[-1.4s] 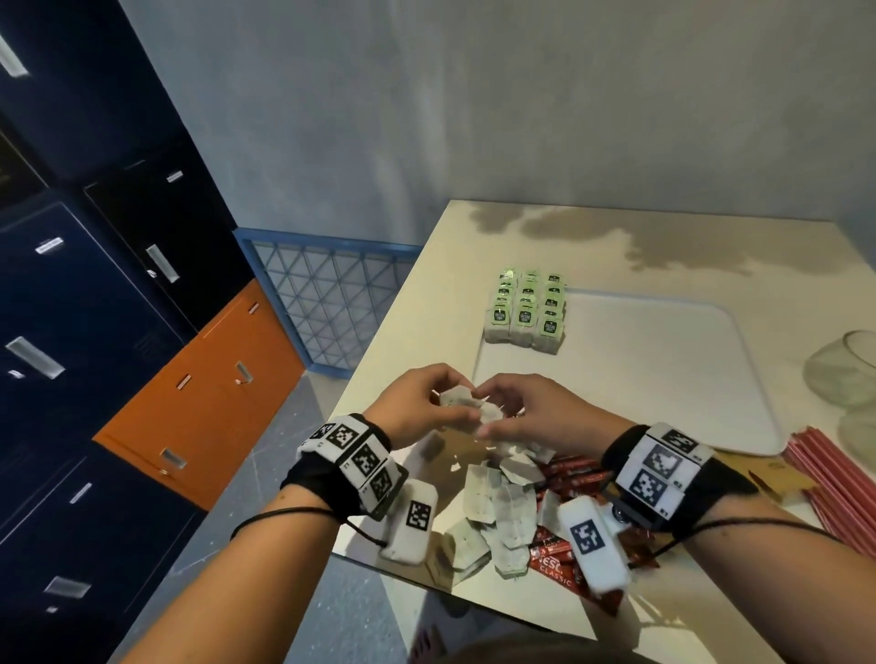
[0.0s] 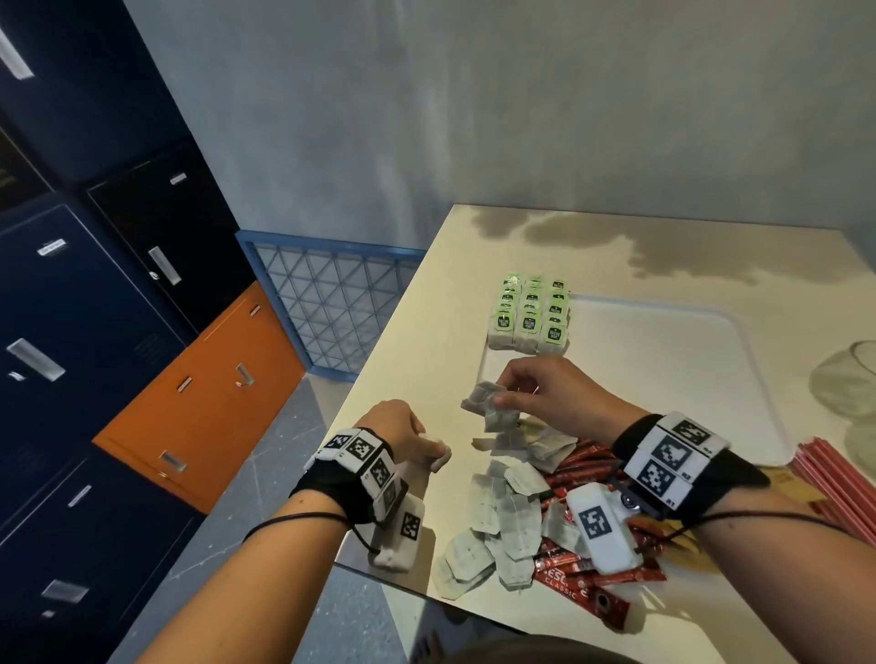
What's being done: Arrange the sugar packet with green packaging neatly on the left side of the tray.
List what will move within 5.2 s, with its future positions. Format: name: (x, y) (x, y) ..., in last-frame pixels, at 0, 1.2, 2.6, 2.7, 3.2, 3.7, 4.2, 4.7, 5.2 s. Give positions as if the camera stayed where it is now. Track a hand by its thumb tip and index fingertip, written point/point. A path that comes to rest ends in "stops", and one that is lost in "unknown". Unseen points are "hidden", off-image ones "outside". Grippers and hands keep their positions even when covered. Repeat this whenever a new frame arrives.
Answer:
green-tagged tea bag: hidden (534, 399) (501, 339) stops
green-tagged tea bag: hidden hidden (458, 335) (458, 333) (490, 333) (546, 360) (543, 359) (533, 357) (525, 341)
left hand: (445, 449)/(418, 436) (527, 364)/(533, 387) (462, 344)/(471, 344) (467, 345)/(471, 344) (495, 339)/(500, 338) (535, 352)/(545, 363) (534, 356)/(541, 354) (473, 350)/(490, 348) (481, 343)/(489, 324)
right hand: (491, 398)/(498, 401) (522, 371)/(522, 369) (501, 322)/(500, 323) (503, 318)/(501, 319) (504, 303)/(505, 311) (547, 340)/(559, 350) (556, 335)/(554, 325) (543, 336)/(543, 342) (527, 318)/(537, 317)

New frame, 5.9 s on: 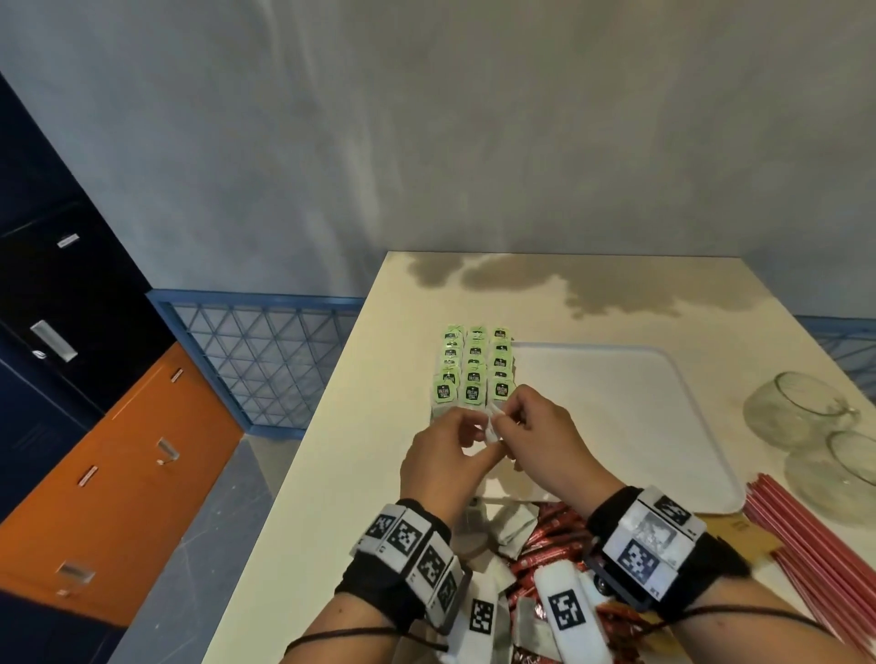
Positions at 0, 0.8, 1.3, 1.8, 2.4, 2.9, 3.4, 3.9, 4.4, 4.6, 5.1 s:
green-tagged tea bag: (491, 426) (504, 429) (497, 406) (496, 406) (500, 413) (500, 413) (500, 413) (500, 413) hidden hidden hidden
green-tagged tea bag: hidden hidden hidden hidden (486, 582) (495, 583) (494, 523) (478, 479) (457, 428) (442, 416) (442, 404)
green-tagged tea bag: hidden hidden hidden hidden hidden hidden (438, 500) (445, 478) (396, 425) (393, 418) (417, 412)
left hand: (507, 437)/(490, 423) (446, 427)/(441, 404) (441, 415)/(437, 386) (443, 445)/(444, 411) (452, 609)/(464, 544) (467, 587)/(467, 546) (441, 502)/(433, 500) (450, 492)/(461, 480) (395, 426)/(399, 423) (391, 415)/(394, 410) (423, 411)/(423, 407)
right hand: (496, 415)/(505, 423) (511, 423)/(518, 429) (503, 399)/(515, 401) (493, 419)/(509, 408) (484, 609)/(466, 554) (493, 610)/(481, 563) (492, 504)/(504, 516) (482, 465)/(488, 468) (460, 421)/(470, 423) (449, 410)/(456, 408) (442, 394)/(446, 392)

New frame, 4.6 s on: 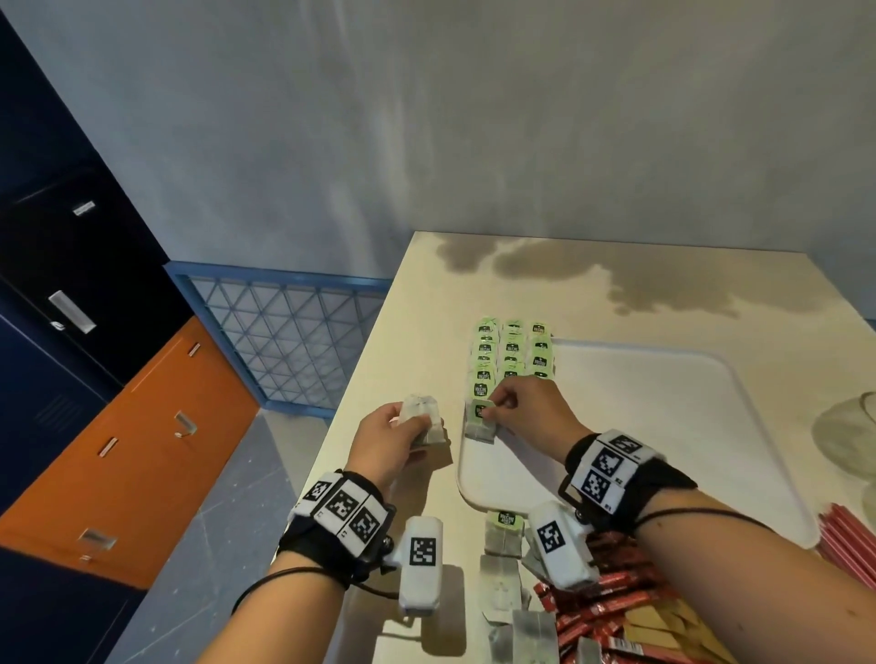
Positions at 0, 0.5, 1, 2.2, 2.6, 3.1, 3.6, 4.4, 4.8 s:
green-tagged tea bag: (424, 419) (451, 414) (522, 430) (517, 425) (508, 417) hidden hidden (509, 417) (509, 417)
green-tagged tea bag: hidden hidden (476, 414) (445, 400) (443, 407) (513, 416) (536, 417) stops
left hand: (424, 415)/(426, 410) (459, 415)/(458, 409) (479, 403)/(485, 423) (443, 391)/(459, 396) (438, 398)/(443, 390) (502, 417)/(510, 407) (527, 423)/(540, 424) (495, 430)/(501, 414) (509, 433)/(511, 411)
right hand: (484, 412)/(493, 411) (482, 398)/(485, 395) (531, 420)/(541, 433) (532, 409)/(531, 416) (516, 401)/(521, 399) (518, 403)/(529, 419) (551, 412)/(549, 398) (542, 415)/(553, 413) (541, 423)/(565, 394)

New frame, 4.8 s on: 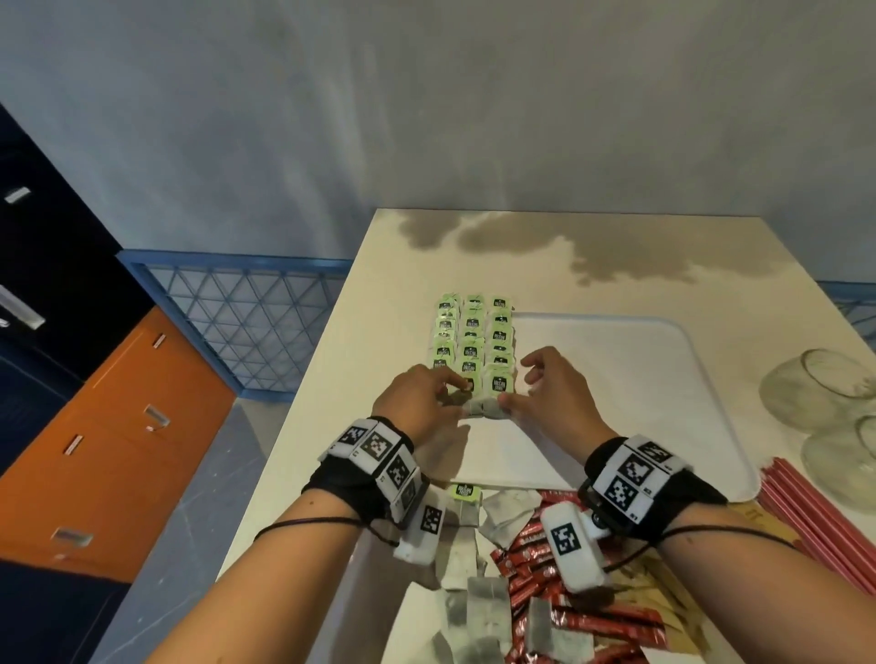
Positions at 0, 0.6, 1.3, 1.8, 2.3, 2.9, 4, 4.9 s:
green-tagged tea bag: hidden (488, 613) (500, 493) (465, 457) (467, 444) (436, 405) (440, 408) (437, 416)
green-tagged tea bag: hidden hidden (430, 482) (435, 441) (399, 404) (386, 385) (481, 420) (467, 418)
left hand: (466, 410)/(469, 388) (439, 554)/(458, 523) (437, 496)/(433, 518) (456, 446)/(457, 461) (414, 405)/(413, 424) (390, 387)/(392, 398) (430, 422)/(434, 402) (414, 532)/(412, 511)
right hand: (498, 398)/(523, 369) (481, 626)/(484, 571) (501, 497)/(510, 483) (494, 476)/(469, 468) (474, 430)/(485, 436) (443, 391)/(452, 396) (482, 404)/(487, 405) (456, 525)/(453, 498)

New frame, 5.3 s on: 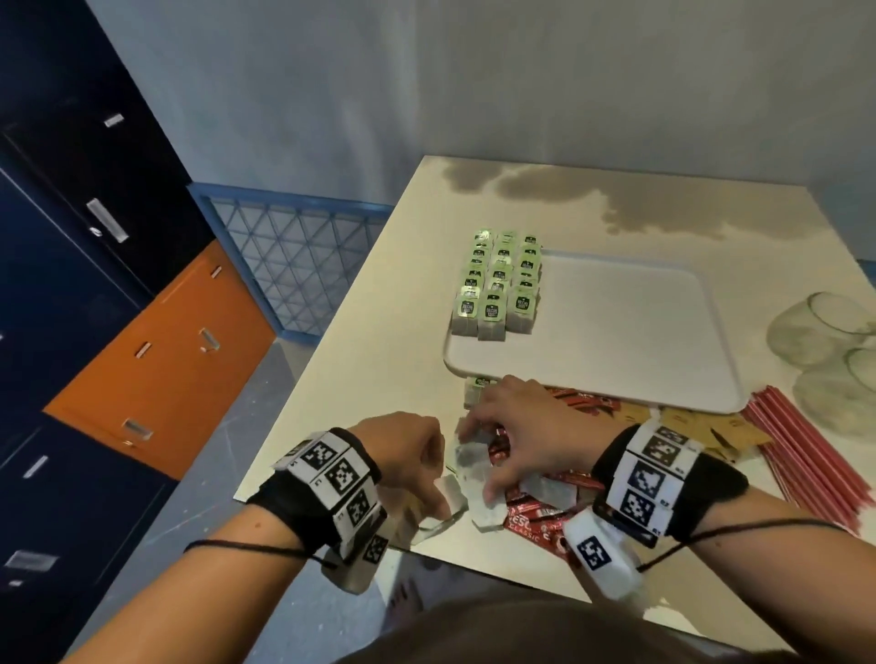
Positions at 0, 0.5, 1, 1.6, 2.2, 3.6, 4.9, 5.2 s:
green-tagged tea bag: hidden (473, 434) (471, 422) (469, 381) (498, 388) (520, 321) (521, 305) hidden
green-tagged tea bag: (441, 502) (446, 445) (432, 415) (439, 359) (457, 360) (450, 313) (513, 341) (522, 337)
green-tagged tea bag: hidden hidden hidden (430, 397) (439, 394) (473, 351) hidden (470, 359)
left hand: (449, 518)/(438, 462) (439, 467)/(438, 423) (432, 434)/(417, 421) (437, 380)/(446, 375) (459, 365)/(456, 363) (457, 324)/(463, 325) (480, 316)/(476, 308) (482, 347)/(464, 331)
right hand: (478, 500)/(461, 439) (472, 460)/(476, 420) (470, 441)/(481, 422) (480, 375)/(491, 383) (501, 383)/(489, 358) (521, 304)/(532, 301) (519, 324)/(520, 328) (530, 321)/(532, 325)

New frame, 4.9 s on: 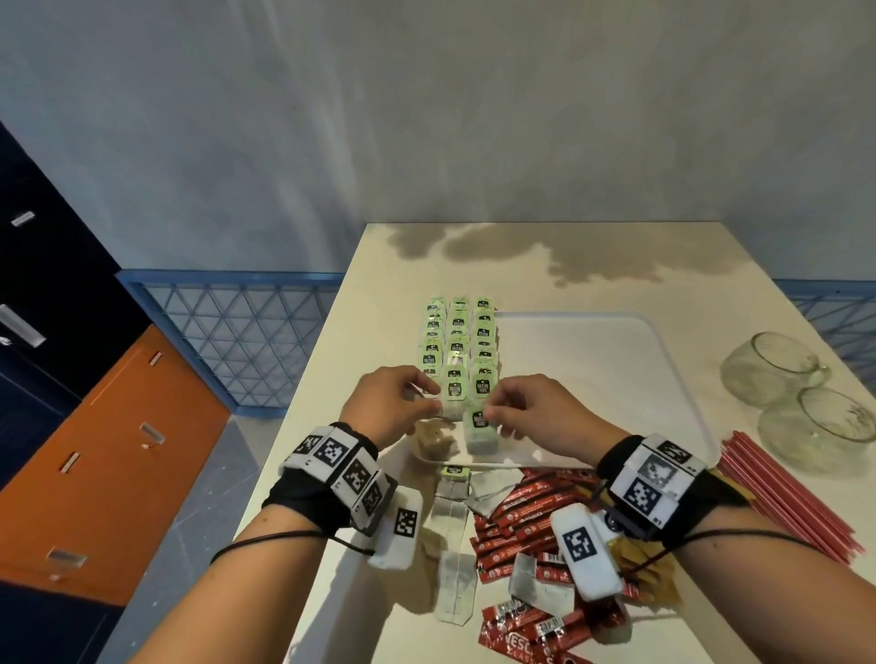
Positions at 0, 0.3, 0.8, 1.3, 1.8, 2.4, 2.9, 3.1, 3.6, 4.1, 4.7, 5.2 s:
green-tagged tea bag: (480, 429) (489, 417) (486, 405) stops
green-tagged tea bag: hidden (438, 448) (444, 445) (452, 451) (456, 448) (454, 416) (452, 429) (454, 413) (452, 402) (425, 415) (427, 402) (425, 409)
left hand: (442, 405)/(437, 396) (449, 435)/(428, 416) (444, 439)/(425, 432) (440, 437)/(427, 429) (441, 448)/(433, 451) (470, 429)/(462, 425) (424, 417)/(424, 408) (383, 411)/(395, 391) (415, 393)/(421, 373) (396, 410)/(398, 406) (426, 428)/(432, 414) (440, 499)/(451, 488)
right hand: (484, 409)/(486, 413) (495, 399)/(498, 402) (486, 389)/(494, 379) (479, 397)/(478, 389) (480, 419)/(478, 411) (454, 408)/(459, 414) (454, 410)/(465, 416) (460, 394)/(468, 403) (432, 418)/(424, 393) (430, 408)/(444, 412) (487, 422)/(491, 405) (463, 490)/(457, 474)

